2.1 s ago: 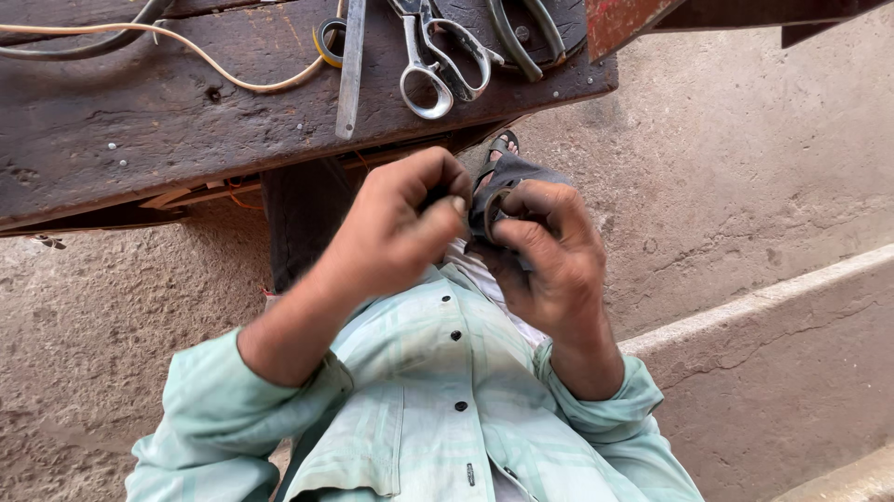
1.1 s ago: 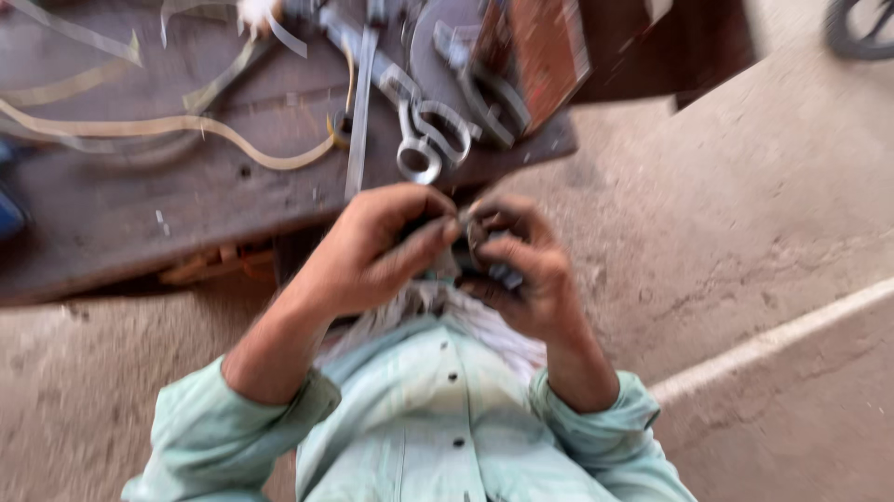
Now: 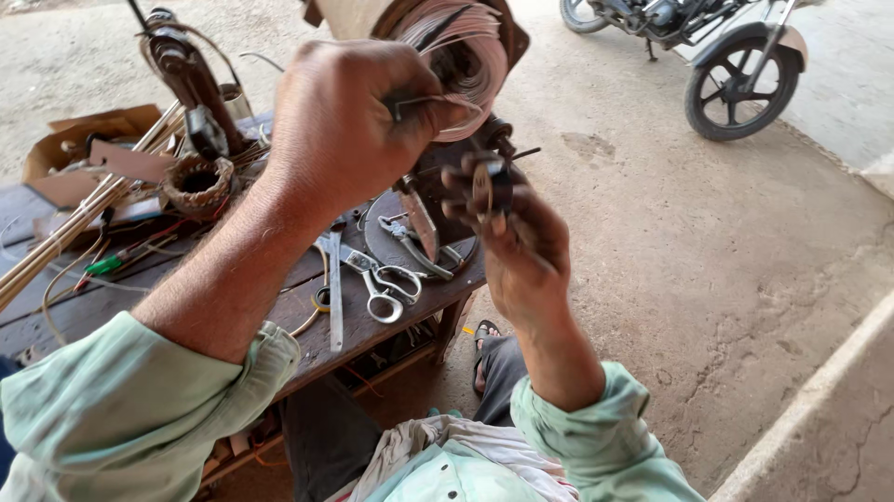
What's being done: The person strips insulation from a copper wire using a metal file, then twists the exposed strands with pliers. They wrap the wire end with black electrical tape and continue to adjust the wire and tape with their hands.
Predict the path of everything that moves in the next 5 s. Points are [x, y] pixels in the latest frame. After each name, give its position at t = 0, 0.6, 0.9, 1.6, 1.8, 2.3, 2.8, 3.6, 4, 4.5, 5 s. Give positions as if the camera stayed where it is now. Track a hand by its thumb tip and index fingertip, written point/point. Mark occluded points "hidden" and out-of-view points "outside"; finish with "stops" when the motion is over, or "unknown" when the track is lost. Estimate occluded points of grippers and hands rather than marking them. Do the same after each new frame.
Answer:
black electrical tape roll: [490, 188] [460, 186] [461, 184] [468, 194] [477, 184] [450, 138] [428, 184] [432, 194] [449, 147] [422, 165] [406, 219]
white insulated lead wire: [436, 100] [437, 140] [448, 150] [463, 155] [455, 149] [443, 160] [437, 160] [424, 162] [421, 165] [429, 174] [413, 187]
left hand: [458, 106]/[435, 97] [434, 154]/[438, 90] [445, 159]/[439, 97] [442, 162]/[455, 146] [434, 173]/[447, 152] [442, 175]/[433, 152] [424, 185]/[443, 140] [424, 184]/[438, 198] [427, 174]/[422, 165] [406, 163]/[390, 125] [409, 202]/[412, 189]
right hand: [492, 223]/[481, 198] [446, 213]/[440, 193] [452, 193]/[442, 174] [459, 237]/[461, 205] [476, 226]/[481, 195] [463, 122]/[471, 130] [466, 183]/[456, 162] [452, 196]/[456, 179] [446, 171]/[444, 169] [449, 179]/[451, 182] [430, 197]/[431, 184]

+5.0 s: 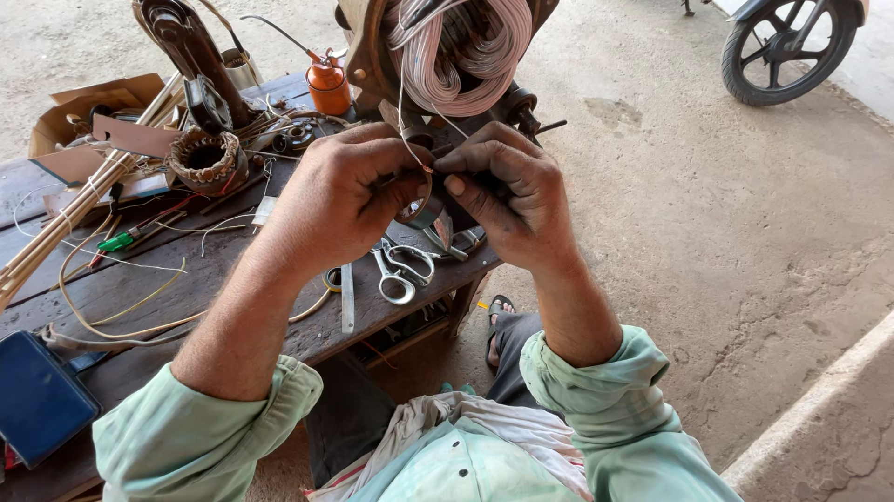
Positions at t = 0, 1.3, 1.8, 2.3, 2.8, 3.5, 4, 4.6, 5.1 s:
black electrical tape roll: [418, 202] [410, 184] [415, 184] [457, 130] [414, 181] [459, 139] [446, 144] [414, 195] [458, 129]
white insulated lead wire: [426, 167] [420, 167] [418, 153] [440, 120] [428, 163] [417, 119] [444, 152] [420, 161] [413, 105]
left hand: [421, 184]/[425, 169] [406, 172]/[429, 143] [410, 173]/[432, 181] [442, 138]/[428, 136] [416, 175]/[421, 161] [437, 131]/[437, 176] [410, 147]/[421, 120] [412, 184]/[417, 175] [430, 123]/[427, 149]
right hand: [445, 179]/[445, 164] [443, 189]/[445, 170] [446, 176]/[448, 162] [468, 142]/[481, 180] [447, 178]/[449, 163] [440, 175]/[457, 168] [456, 148]/[462, 174] [438, 179]/[438, 165] [444, 163]/[455, 170]

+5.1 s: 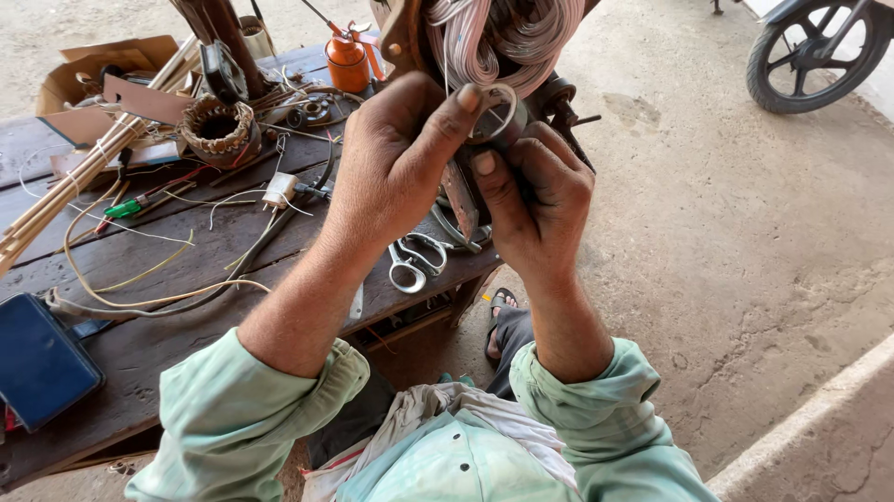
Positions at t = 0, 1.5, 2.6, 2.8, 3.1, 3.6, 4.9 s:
black electrical tape roll: [493, 116] [510, 111] [451, 168] [460, 166] [504, 157] [515, 111] [464, 163]
white insulated lead wire: [448, 86] hidden [482, 138] [485, 137] [504, 121] hidden [503, 124]
left hand: [466, 108]/[458, 136] [502, 157]/[485, 118] [451, 208]/[445, 154] [436, 169]/[468, 135] [458, 156]/[493, 129] [479, 134]/[491, 117] [429, 169]/[491, 104]
right hand: [477, 151]/[486, 159] [490, 157]/[507, 160] [489, 160]/[499, 151] [494, 162]/[498, 154] [513, 165]/[507, 155] [508, 158]/[511, 148] [493, 154]/[507, 140]

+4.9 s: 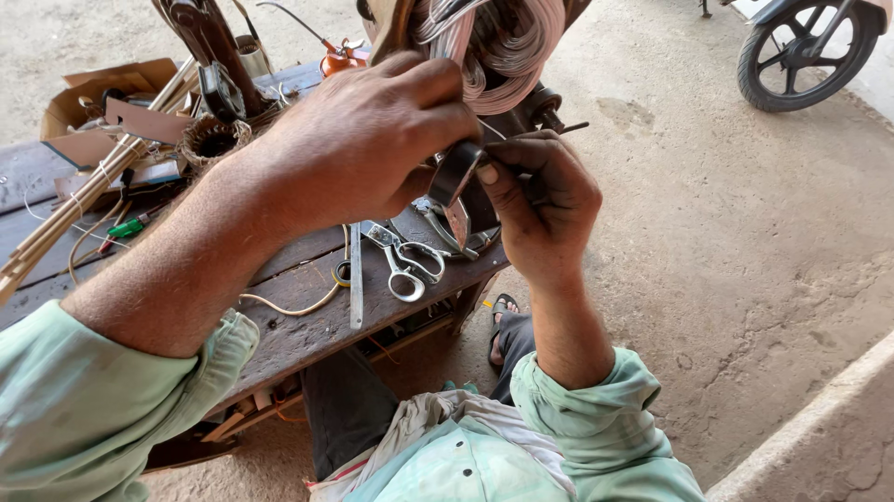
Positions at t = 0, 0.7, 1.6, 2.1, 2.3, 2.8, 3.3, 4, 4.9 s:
black electrical tape roll: [455, 173] [495, 76] [479, 149] [461, 172] [456, 173] [494, 185] [515, 101] [515, 74] [484, 168]
white insulated lead wire: [492, 134] [509, 121] [467, 116] [481, 126] [483, 127] [500, 131] hidden hidden [513, 126]
left hand: [422, 180]/[479, 115] [494, 99]/[489, 51] [460, 127]/[481, 29] [448, 135]/[471, 43] [456, 132]/[464, 53] [453, 140]/[488, 111] [446, 145]/[460, 113] [505, 106]/[467, 113] [480, 135]/[457, 125]
right hand: [483, 163]/[496, 149] [485, 159]/[500, 122] [496, 138]/[490, 148] [467, 157]/[456, 128] [461, 164]/[455, 131] [517, 162]/[484, 132] [495, 141]/[490, 126] [497, 154]/[494, 127] [495, 158]/[489, 122]

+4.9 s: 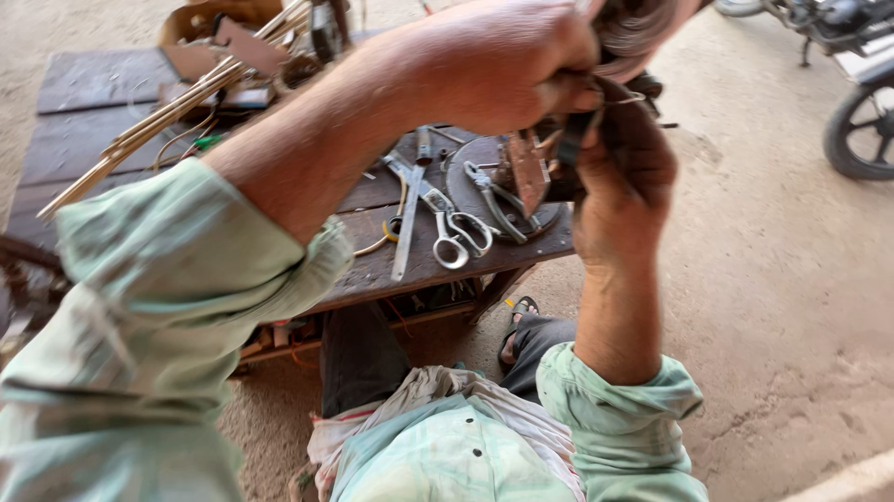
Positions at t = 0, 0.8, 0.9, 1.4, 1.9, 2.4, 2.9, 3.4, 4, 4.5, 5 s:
black electrical tape roll: [576, 135] [601, 101] [603, 89] [610, 46] [586, 116] [568, 145] [560, 162] [565, 163] [604, 82] [563, 122] [553, 145]
white insulated lead wire: [615, 100] [620, 95] [618, 95] [607, 101] [597, 106] [581, 112] [583, 120] [592, 114] [601, 114] [592, 110] [583, 107]
left hand: [581, 102]/[558, 91] [554, 90]/[553, 88] [566, 94]/[545, 92] [573, 91]/[535, 95] [582, 95]/[547, 96] [549, 126]/[538, 112] [554, 120]/[546, 106] [561, 110]/[554, 99] [543, 117]/[550, 105] [572, 104]/[548, 106] [553, 112]/[540, 103]
right hand: [591, 126]/[593, 92] [623, 145]/[595, 123] [603, 132]/[581, 119] [605, 91]/[583, 99] [579, 125]/[565, 131] [571, 141]/[581, 96] [574, 138]/[565, 122] [584, 146]/[570, 123] [597, 125]/[580, 119] [611, 74]/[595, 70] [571, 137]/[569, 103]

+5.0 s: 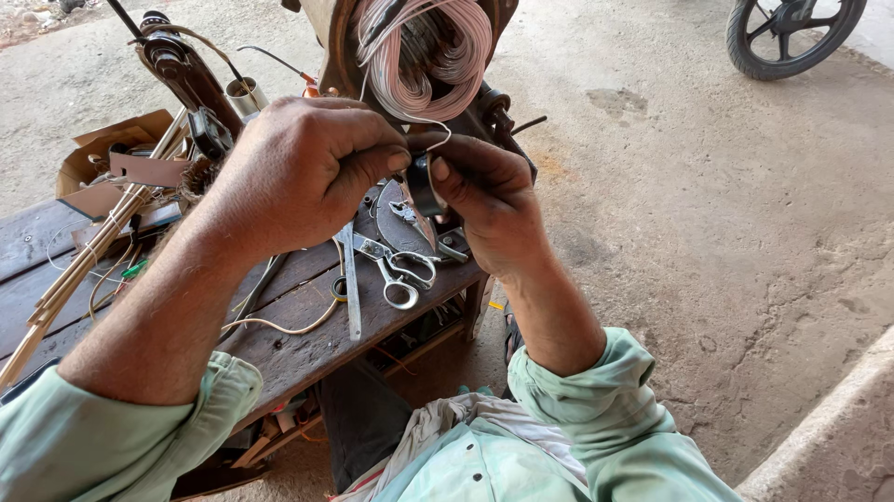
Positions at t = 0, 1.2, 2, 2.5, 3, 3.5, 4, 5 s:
black electrical tape roll: [425, 184] [426, 182] [438, 193] [448, 191] [404, 117] [406, 102] [416, 140] [434, 211]
white insulated lead wire: [430, 146] [429, 157] [433, 165] [438, 150] [435, 141] [434, 141] [435, 163] [429, 167]
left hand: [403, 161]/[392, 156] [392, 171]/[387, 156] [413, 193]/[405, 156] [401, 189]/[409, 161] [422, 162]/[382, 168] [429, 131]/[396, 151] [422, 166]/[400, 168] [410, 167]/[403, 134]
right hand: [437, 172]/[425, 142] [410, 207]/[436, 205] [456, 153]/[463, 137] [456, 234]/[454, 192] [447, 182]/[449, 157] [396, 192]/[422, 140] [428, 186]/[425, 201] [459, 188]/[443, 167]

